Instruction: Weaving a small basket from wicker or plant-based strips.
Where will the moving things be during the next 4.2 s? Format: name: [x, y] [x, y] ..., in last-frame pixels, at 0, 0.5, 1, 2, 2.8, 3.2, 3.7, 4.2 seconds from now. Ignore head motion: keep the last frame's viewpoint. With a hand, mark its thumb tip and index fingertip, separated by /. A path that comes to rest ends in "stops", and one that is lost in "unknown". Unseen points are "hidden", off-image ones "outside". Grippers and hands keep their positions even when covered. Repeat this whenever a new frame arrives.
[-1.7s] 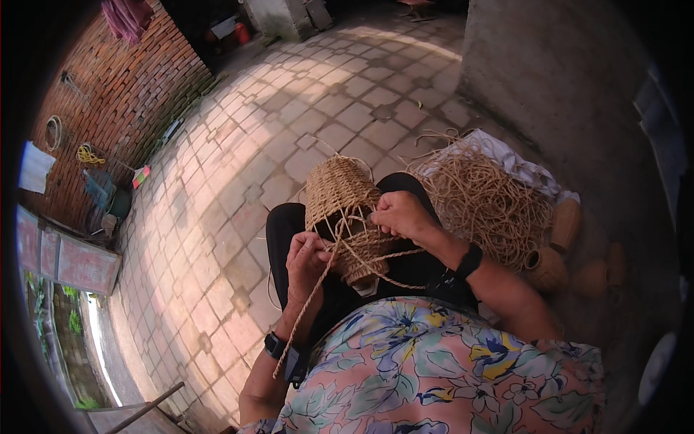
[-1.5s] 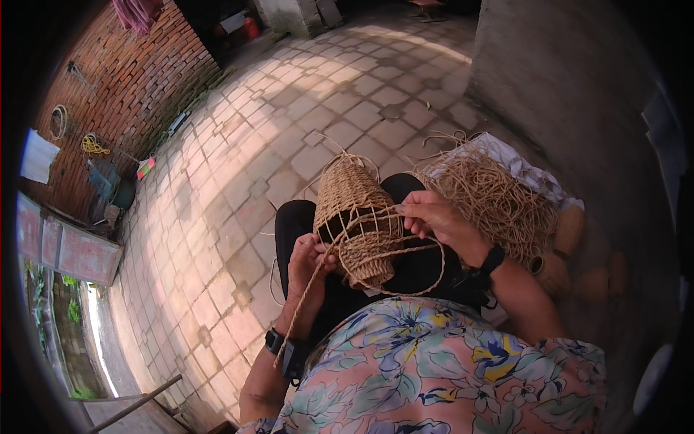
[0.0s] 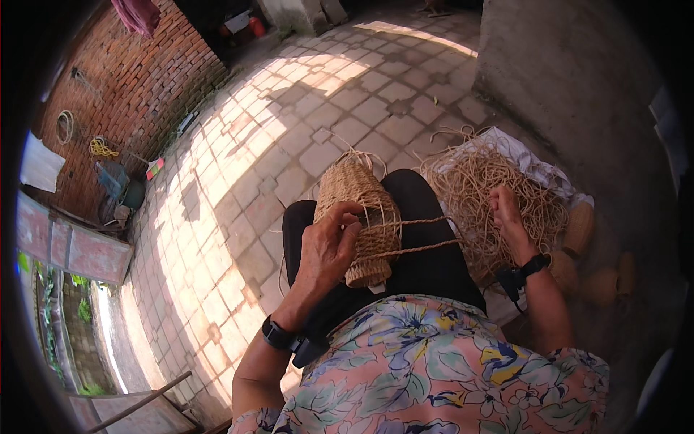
twisted straw weaving cord: [432, 220] [427, 200] [428, 189] [387, 207] [395, 190] [394, 202] [393, 217] [390, 214]
left hand: [351, 222]/[350, 209] [319, 209]/[319, 201] [314, 215]/[314, 212] [329, 236]/[328, 229] [367, 233]/[363, 231] [364, 240]/[359, 234] [359, 236]/[357, 225] [377, 239]/[380, 224]
right hand: [497, 185]/[490, 195] [481, 199]/[487, 191] [465, 222]/[467, 217] [393, 210]/[390, 202] [393, 194]/[387, 196] [372, 231]/[373, 227] [409, 222]/[411, 215] [399, 219]/[398, 205]

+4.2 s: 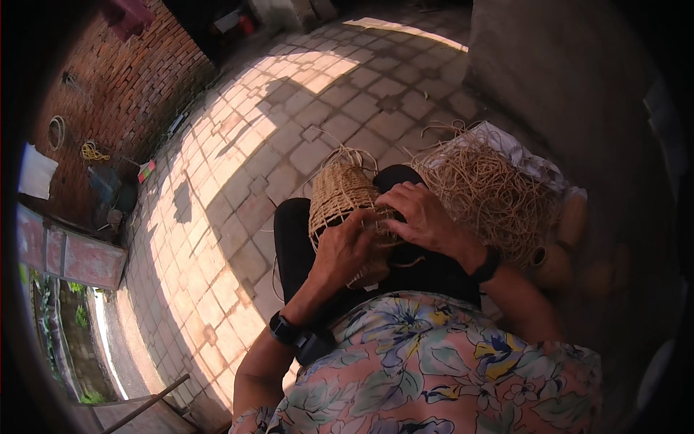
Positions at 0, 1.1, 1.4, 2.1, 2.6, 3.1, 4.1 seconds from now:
twisted straw weaving cord: [382, 209] [358, 203] [403, 203] [411, 191] [430, 230] [410, 240] [375, 218]
left hand: [369, 235]/[371, 220] [341, 226]/[339, 220] [334, 230]/[331, 223] [370, 226]/[371, 212] [368, 222]/[368, 209] [370, 230]/[366, 220] [314, 236]/[320, 234]
right hand: [391, 215]/[389, 201] [367, 205]/[373, 192] [427, 200]/[429, 187] [435, 189]/[436, 179] [470, 176]/[474, 175] [382, 214]/[391, 215] [380, 211]/[387, 204]

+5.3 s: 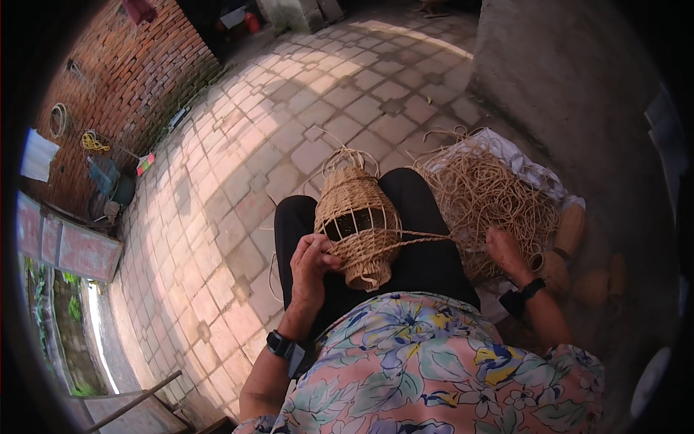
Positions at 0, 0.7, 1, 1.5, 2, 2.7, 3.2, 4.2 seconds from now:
small woven basket: [358, 226] [368, 227] [361, 227] [358, 211] [355, 215] [361, 221] [359, 218] [356, 217]
twisted straw weaving cord: [428, 238] [443, 216] [442, 212] [388, 185] [366, 208] [428, 207] [384, 210] [423, 214]
left hand: [316, 240]/[323, 238] [343, 227]/[348, 222] [348, 232]/[349, 230] [352, 235]/[359, 232] [354, 247]/[356, 243] [330, 226]/[326, 213] [353, 218]/[353, 207] [352, 219]/[353, 203]
right hand: [494, 237]/[494, 236] [503, 202]/[502, 203] [504, 193]/[505, 193] [385, 201]/[389, 201] [374, 212]/[378, 199] [478, 189]/[479, 190] [383, 200]/[389, 198] [462, 200]/[464, 202]

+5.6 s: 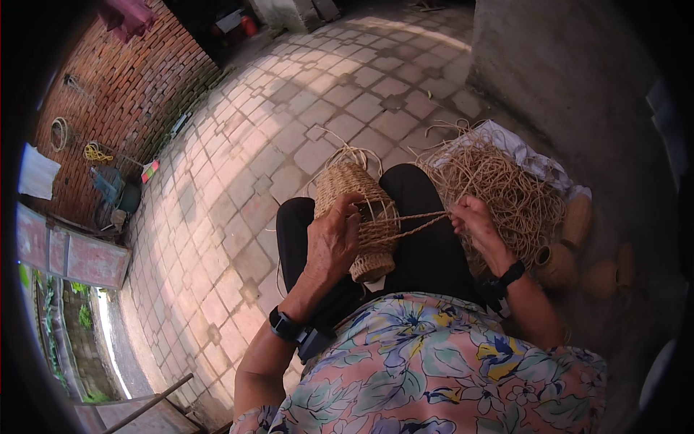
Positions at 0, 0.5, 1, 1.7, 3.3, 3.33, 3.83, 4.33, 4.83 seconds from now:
twisted straw weaving cord: [425, 216] [387, 215] [392, 207] [430, 220] [393, 202] [391, 200] [374, 142] [371, 186] [385, 197]
left hand: [355, 215]/[357, 199] [362, 217]/[359, 205] [347, 225]/[342, 211] [373, 214]/[376, 203] [354, 222]/[350, 219] [355, 222]/[351, 219] [352, 217]/[346, 211] [349, 219]/[346, 211] [358, 214]/[362, 203]
right hand: [452, 206]/[455, 210] [379, 204]/[387, 195] [393, 207]/[399, 198] [448, 194]/[448, 194] [400, 196]/[400, 199] [396, 193]/[397, 196] [353, 192]/[356, 190] [375, 203]/[377, 192] [399, 194]/[399, 189]

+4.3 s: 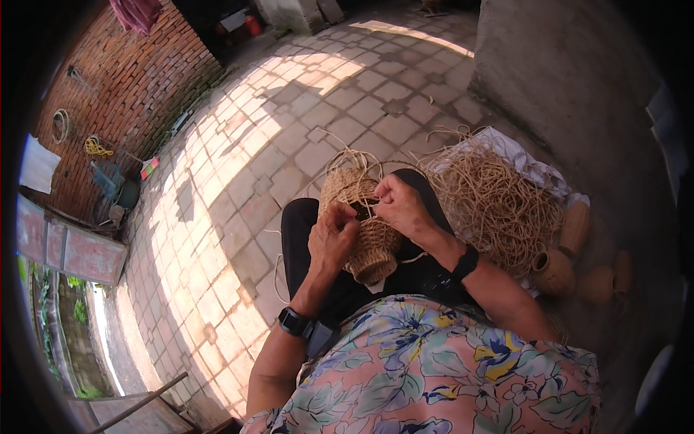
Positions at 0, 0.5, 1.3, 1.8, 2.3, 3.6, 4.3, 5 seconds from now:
twisted straw weaving cord: [374, 190] [388, 201] [400, 231] [394, 239] [415, 208] [410, 227] [421, 219] [418, 202]
left hand: [352, 223]/[349, 215] [361, 218]/[365, 207] [369, 214]/[371, 202] [354, 222]/[352, 212] [351, 228]/[351, 226] [329, 219]/[337, 221] [324, 219]/[329, 220] [333, 223]/[335, 223]
right hand: [378, 207]/[380, 196] [401, 198]/[402, 194] [386, 210]/[390, 210] [384, 211]/[395, 212] [434, 211]/[434, 198] [406, 215]/[411, 205] [443, 222]/[446, 218] [458, 212]/[460, 209]

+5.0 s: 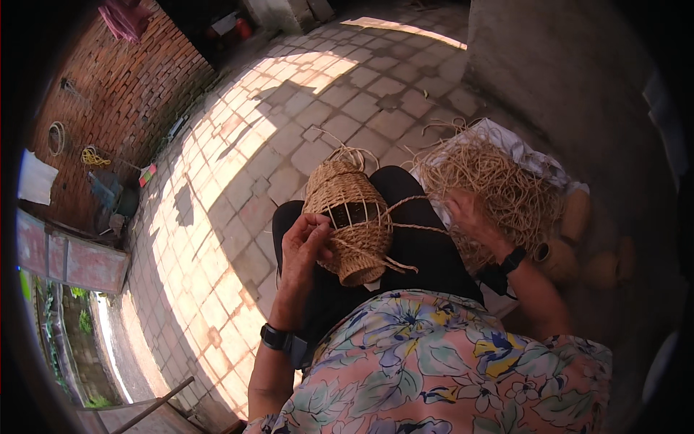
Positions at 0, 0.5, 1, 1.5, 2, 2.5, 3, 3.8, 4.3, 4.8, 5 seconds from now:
small woven basket: [348, 221] [353, 225] [343, 229] [340, 233] [344, 230] [350, 229] [353, 229] [352, 225] [346, 229] [351, 225] [354, 225]
twisted straw weaving cord: [412, 199] [394, 232] [337, 232] [352, 211] [337, 218] [351, 195] [326, 242] [361, 190] [347, 210] [385, 215] [379, 203]
left hand: [323, 224]/[325, 224] [327, 219]/[331, 220] [301, 233]/[306, 228] [312, 240]/[316, 236] [326, 236]/[331, 239] [334, 234]/[334, 235] [337, 238]/[332, 236] [347, 222]/[345, 216] [343, 227]/[336, 220] [345, 220]/[347, 205] [347, 220]/[351, 207]
right hand: [453, 207]/[455, 204] [408, 238]/[402, 223] [366, 248]/[345, 247] [350, 223]/[342, 219] [344, 212]/[354, 212] [327, 215]/[331, 211] [343, 228]/[333, 213] [360, 194]/[360, 193] [355, 214]/[352, 200] [391, 205]/[396, 207] [374, 207]/[381, 202]

